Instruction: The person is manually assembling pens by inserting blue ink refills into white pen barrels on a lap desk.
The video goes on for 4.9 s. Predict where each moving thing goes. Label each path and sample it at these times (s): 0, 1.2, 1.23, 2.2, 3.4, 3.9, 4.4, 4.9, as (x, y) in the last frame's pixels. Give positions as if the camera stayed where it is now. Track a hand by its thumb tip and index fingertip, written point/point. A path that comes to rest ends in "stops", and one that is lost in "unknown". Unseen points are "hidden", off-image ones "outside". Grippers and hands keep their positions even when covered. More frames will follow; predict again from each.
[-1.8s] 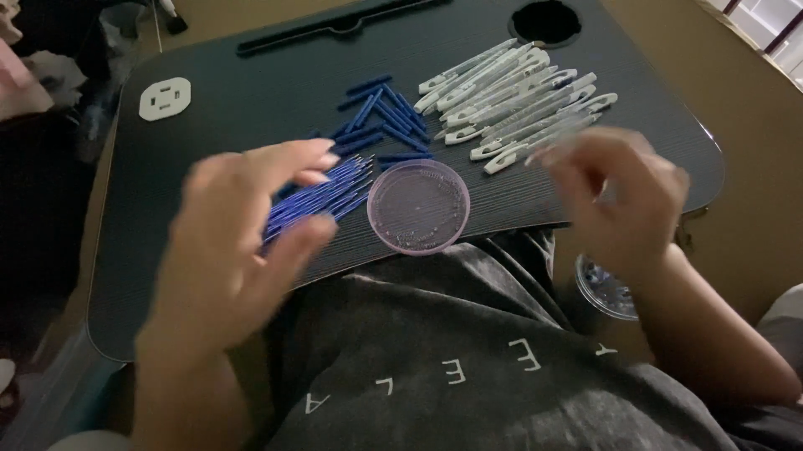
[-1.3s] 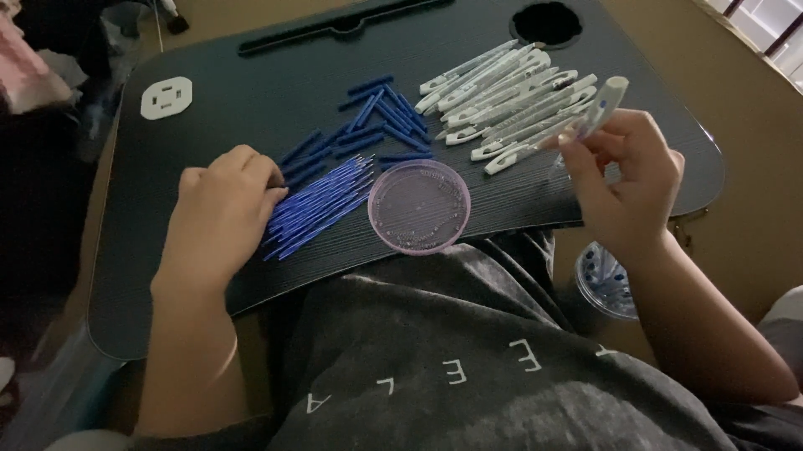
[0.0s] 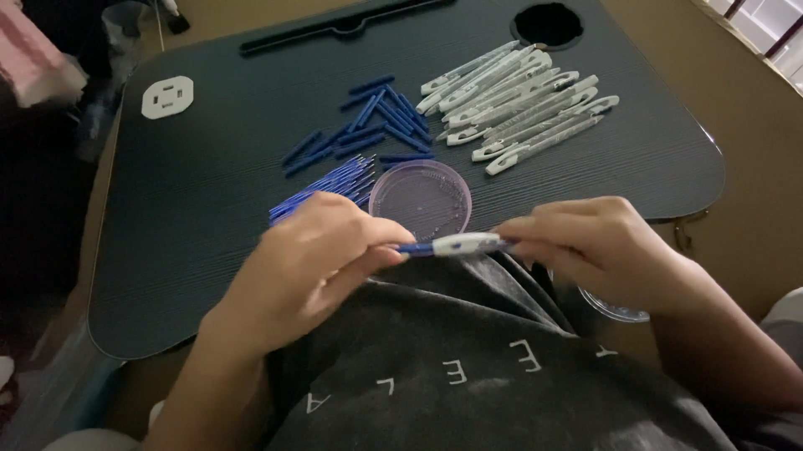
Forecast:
white pen barrel: (497, 241) (666, 273) (660, 270) hidden hidden hidden hidden hidden
blue pen plunger: (417, 249) (719, 267) (712, 262) hidden hidden hidden hidden hidden
clear plastic cup of pens: (615, 301) (615, 301) (615, 301) (615, 280) (613, 280) (613, 281) (608, 272) (622, 284)
left hand: (394, 262)/(410, 248) (401, 298)/(410, 240) (400, 298)/(409, 240) (371, 282)/(373, 222) (358, 276)/(357, 217) (365, 277)/(363, 218) (365, 279)/(362, 223) (368, 261)/(372, 219)
right hand: (521, 254)/(501, 243) (657, 296)/(632, 277) (660, 295)/(619, 274) (614, 300)/(592, 287) (627, 333)/(575, 299) (631, 325)/(611, 295) (632, 330)/(588, 298) (567, 232)/(551, 170)

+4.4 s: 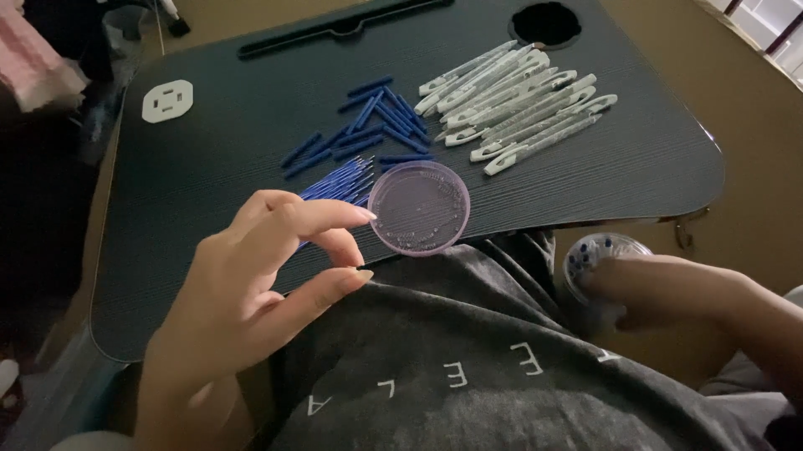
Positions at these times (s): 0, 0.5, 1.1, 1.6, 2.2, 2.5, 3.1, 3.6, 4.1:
white pen barrel: (543, 144) (543, 144) (533, 181) (551, 192) (561, 182) (562, 182) (542, 195) (506, 189) (505, 195)
white pen barrel: (565, 121) (565, 121) (559, 148) (565, 146) stops
clear plastic cup of pens: (609, 273) (621, 287) stops
left hand: (366, 281)/(363, 225) (369, 262)/(372, 221) (333, 231)/(336, 216) (371, 223)/(376, 205) (427, 236)/(422, 235) (436, 254)/(423, 244) (418, 233)/(412, 234) (412, 199)/(408, 201) (418, 213)/(419, 198)
right hand: (633, 331)/(589, 299) (567, 233)/(551, 171) (557, 190)/(542, 167) (566, 184)/(560, 174) (569, 178)/(564, 170) (567, 179)/(560, 169) (544, 195)/(536, 187) (521, 190)/(509, 182) (517, 196)/(506, 186)

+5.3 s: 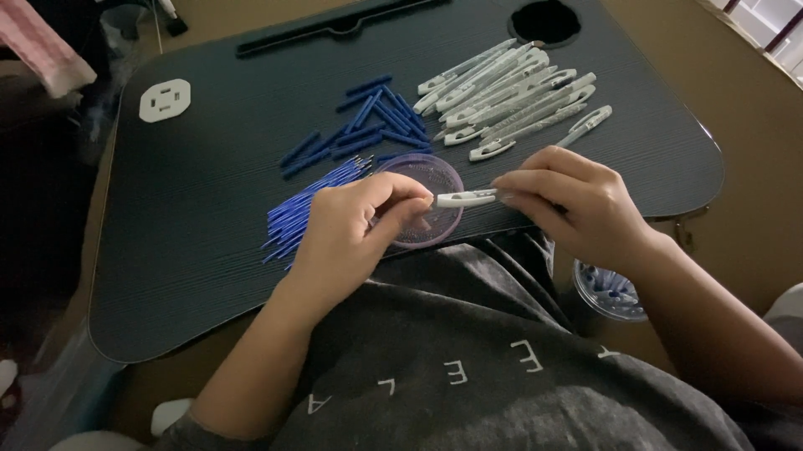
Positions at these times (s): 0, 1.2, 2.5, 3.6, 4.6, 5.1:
white pen barrel: (499, 195) (497, 197) (575, 134) (512, 187) (548, 150) (532, 157)
blue pen plunger: (305, 163) (305, 163) (305, 163) (305, 163) (305, 163) (295, 150)
left hand: (423, 205)/(429, 197) (426, 207)/(427, 173) (323, 238)/(320, 244) (368, 230)/(367, 214) (279, 176)/(290, 158) (278, 169)/(275, 166)
right hand: (514, 199)/(503, 187) (512, 204)/(500, 192) (555, 152)/(561, 135) (518, 184)/(513, 177) (538, 172)/(542, 161) (534, 180)/(535, 164)

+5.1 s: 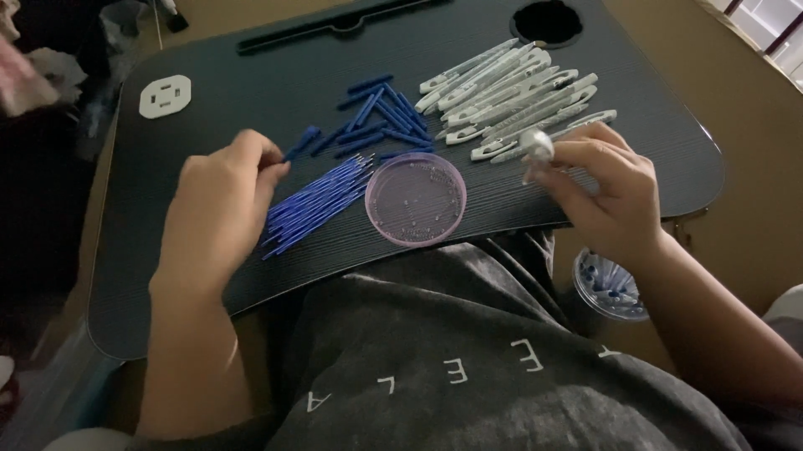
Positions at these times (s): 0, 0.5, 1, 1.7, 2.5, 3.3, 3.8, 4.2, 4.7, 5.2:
white pen barrel: (536, 157) (501, 200) (498, 237) (527, 246) (515, 278) (638, 272) hidden hidden hidden hidden
white pen barrel: (557, 135) (557, 135) (557, 135) (557, 135) (557, 135) (557, 135) (557, 135) (557, 135) (557, 135) (581, 123)
blue pen plunger: (299, 148) (408, 207) (420, 241) (435, 254) (437, 285) hidden hidden hidden hidden hidden
left hand: (281, 168)/(278, 164) (370, 226)/(378, 215) (403, 240)/(408, 240) (417, 275)/(419, 255) (450, 308)/(437, 289) (443, 313)/(424, 271) (429, 305)/(409, 269) (420, 299)/(405, 266) (389, 227)/(385, 226) (409, 207)/(411, 199)
right hand: (537, 180)/(538, 163) (525, 215)/(505, 200) (524, 240)/(510, 231) (562, 266)/(543, 245) (539, 295)/(531, 269) (695, 306)/(666, 275) (657, 312)/(651, 297) (642, 293)/(634, 287) (605, 171)/(575, 143) (596, 154)/(574, 129)

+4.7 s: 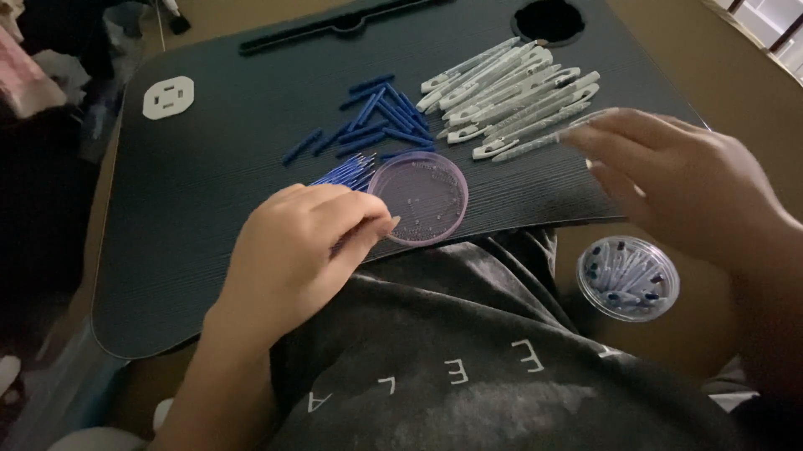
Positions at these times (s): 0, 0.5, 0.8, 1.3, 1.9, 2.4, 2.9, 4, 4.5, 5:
white pen barrel: (555, 137) (581, 123) (576, 175) (510, 197) (507, 214) (578, 42) (506, 37) (680, 109) (511, 188) (511, 195)
thin blue ink refill: hidden hidden hidden hidden hidden hidden hidden hidden (397, 214) (416, 194)
pile of white pen barrels: (509, 96) (509, 96) (509, 96) (509, 96) (509, 96) (509, 96) (499, 117) (531, 128) stops
left hand: (389, 228)/(385, 226) (410, 208)/(412, 199) (411, 205)/(402, 198) (424, 204)/(418, 206) (435, 216)/(424, 206) (392, 195)/(397, 182) (305, 161)/(309, 139) (303, 204)/(300, 202) (365, 237)/(364, 227) (399, 203)/(408, 146)
right hand: (607, 171)/(576, 142) (598, 154)/(575, 129) (582, 170)/(576, 152) (538, 183)/(535, 189) (517, 212)/(514, 208) (524, 65)/(511, 60) (490, 45)/(480, 46) (623, 151)/(633, 136) (527, 179)/(509, 168) (519, 208)/(499, 182)

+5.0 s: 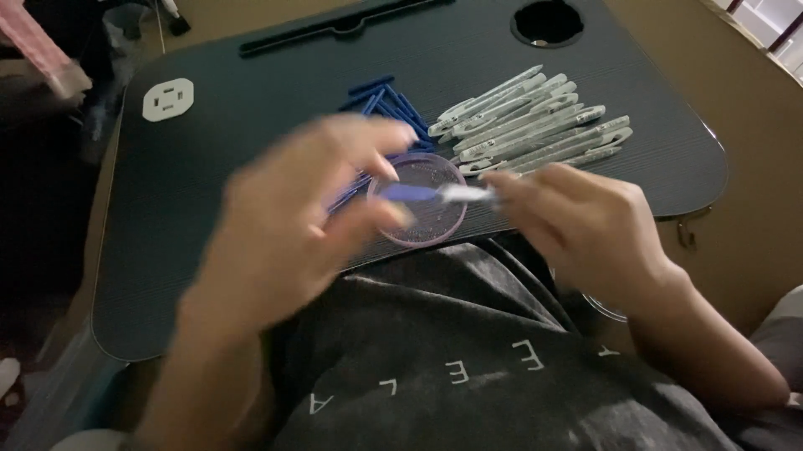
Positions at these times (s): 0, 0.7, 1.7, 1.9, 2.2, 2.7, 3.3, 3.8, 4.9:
white pen barrel: (504, 193) (551, 153) (560, 146) (555, 152) (557, 145) (484, 213) (473, 233) (477, 239) (497, 253)
blue pen plunger: hidden hidden (284, 182) (282, 189) (279, 188) (375, 212) (395, 237) (404, 239) (415, 253)
pile of blue pen plungers: (386, 106) (387, 130) (350, 155) stops
left hand: (393, 201)/(401, 145) (386, 109)/(393, 86) (268, 203)/(277, 180) (266, 206)/(263, 199) (259, 201)/(255, 196) (347, 230)/(343, 218) (379, 254)/(387, 240) (397, 251)/(407, 232) (416, 275)/(433, 262)
right hand: (513, 206)/(493, 181) (544, 178)/(543, 159) (551, 174)/(556, 162) (548, 179)/(554, 168) (550, 161)/(560, 150) (505, 213)/(497, 200) (492, 236)/(488, 227) (504, 249)/(504, 232) (560, 265)/(545, 244)

